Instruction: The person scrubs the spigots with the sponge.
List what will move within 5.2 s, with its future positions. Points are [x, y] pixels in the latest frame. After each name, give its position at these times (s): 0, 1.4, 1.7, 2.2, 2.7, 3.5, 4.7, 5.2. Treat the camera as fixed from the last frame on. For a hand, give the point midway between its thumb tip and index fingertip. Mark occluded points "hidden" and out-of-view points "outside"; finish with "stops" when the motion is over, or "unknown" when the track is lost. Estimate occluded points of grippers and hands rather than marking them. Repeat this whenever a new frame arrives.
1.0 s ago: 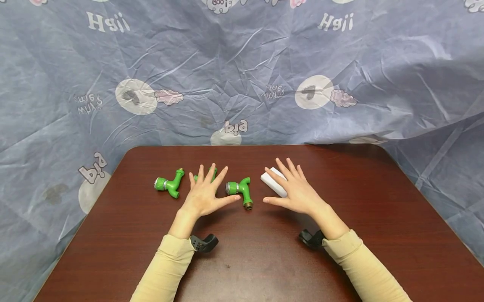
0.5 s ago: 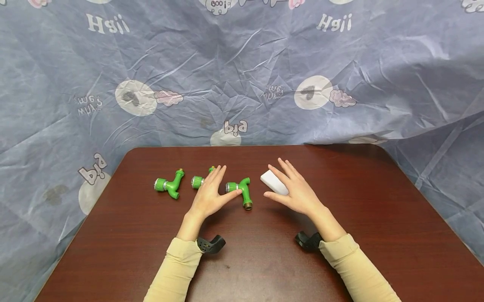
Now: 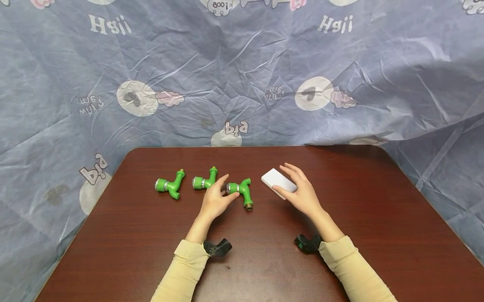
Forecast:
green spigot: [244, 190] [247, 189] [243, 183] [241, 171] [245, 174] [250, 172] [242, 167] [241, 166]
white sponge: [278, 182] [280, 181] [280, 176] [272, 162] [262, 165] [268, 160] [267, 170] [270, 172]
left hand: [239, 184] [240, 189] [237, 184] [234, 172] [240, 171] [243, 172] [236, 168] [234, 167]
right hand: [282, 177] [290, 186] [290, 181] [284, 168] [274, 172] [278, 168] [279, 179] [281, 180]

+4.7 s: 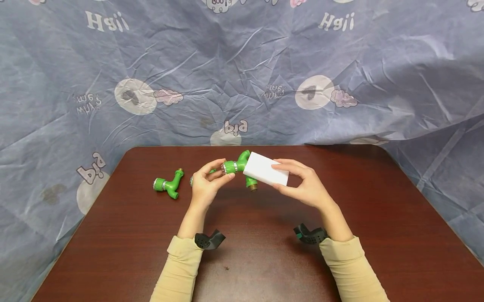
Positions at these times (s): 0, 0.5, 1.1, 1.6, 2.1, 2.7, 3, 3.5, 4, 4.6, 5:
green spigot: [241, 167] [240, 166] [240, 167] [242, 175] [239, 183] [240, 190] [240, 195] [238, 184] stops
white sponge: [266, 170] [269, 172] [264, 177] [263, 169] [258, 172] [255, 172] [254, 172] [257, 172] [264, 168] [265, 175] [265, 177]
left hand: [235, 168] [233, 167] [235, 167] [242, 169] [242, 171] [247, 176] [249, 176] [249, 176] [248, 174] [245, 176] [247, 180]
right hand: [279, 179] [281, 180] [278, 183] [276, 177] [272, 179] [268, 180] [268, 180] [270, 180] [278, 176] [278, 182] [278, 184]

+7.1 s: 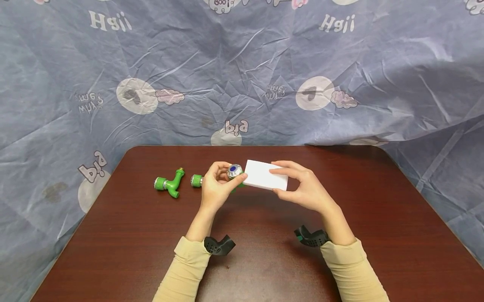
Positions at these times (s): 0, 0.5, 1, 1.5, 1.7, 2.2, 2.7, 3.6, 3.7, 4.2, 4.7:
green spigot: [237, 173] [244, 181] [246, 182] [251, 184] [254, 186] [251, 183] [254, 159] [245, 169] [246, 171] [245, 170] [239, 167]
left hand: [244, 172] [249, 178] [245, 175] [249, 181] [249, 183] [248, 183] [247, 182] [241, 174] [242, 175] [241, 173] [239, 168]

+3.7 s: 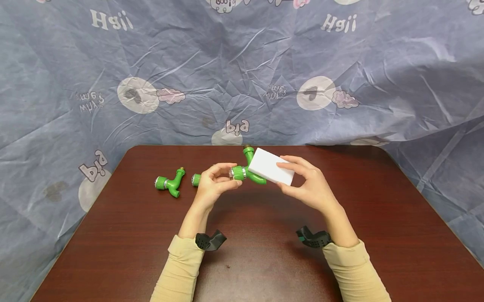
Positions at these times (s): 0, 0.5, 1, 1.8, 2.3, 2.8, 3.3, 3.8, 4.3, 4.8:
green spigot: [247, 171] [246, 169] [240, 167] [233, 168] [236, 169] [238, 170] [241, 169] [241, 173] [240, 177] [239, 177]
white sponge: [271, 167] [271, 168] [269, 172] [261, 176] [270, 169] [264, 171] [272, 166] [264, 167] [259, 170] [257, 171]
left hand: [243, 175] [242, 172] [240, 168] [237, 166] [238, 168] [241, 171] [238, 168] [240, 169] [244, 173] [242, 173]
right hand: [283, 176] [284, 176] [281, 180] [275, 184] [282, 178] [276, 179] [284, 175] [276, 176] [271, 179] [270, 180]

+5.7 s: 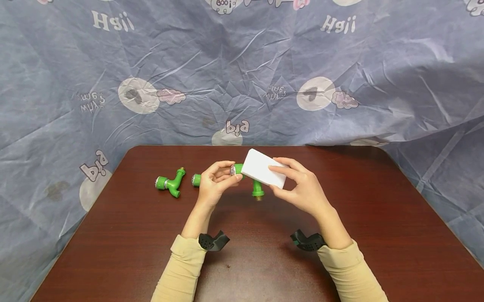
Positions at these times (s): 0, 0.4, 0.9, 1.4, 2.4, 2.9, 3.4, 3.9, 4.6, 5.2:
green spigot: [242, 172] [241, 162] [242, 164] [243, 164] [240, 159] [240, 161] [240, 169] [237, 169] [238, 172] [241, 176]
left hand: [242, 171] [234, 166] [236, 167] [236, 169] [231, 165] [235, 163] [238, 163] [240, 166] [245, 171] [249, 173]

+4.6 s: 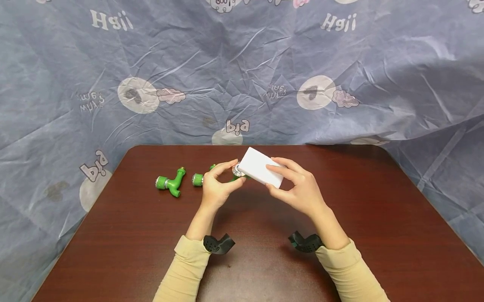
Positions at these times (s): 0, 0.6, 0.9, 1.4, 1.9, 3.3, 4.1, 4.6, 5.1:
green spigot: [238, 172] [242, 175] [244, 175] [244, 173] [244, 173] [241, 165] [240, 160] [245, 162] [244, 165]
white sponge: [261, 168] [263, 169] [265, 166] [269, 167] [269, 167] [268, 174] [276, 166] stops
left hand: [246, 170] [250, 173] [250, 173] [247, 172] [246, 173] [237, 167] [233, 161] [239, 166] [239, 166]
right hand: [273, 178] [275, 178] [276, 176] [282, 175] [281, 176] [280, 182] [288, 173] stops

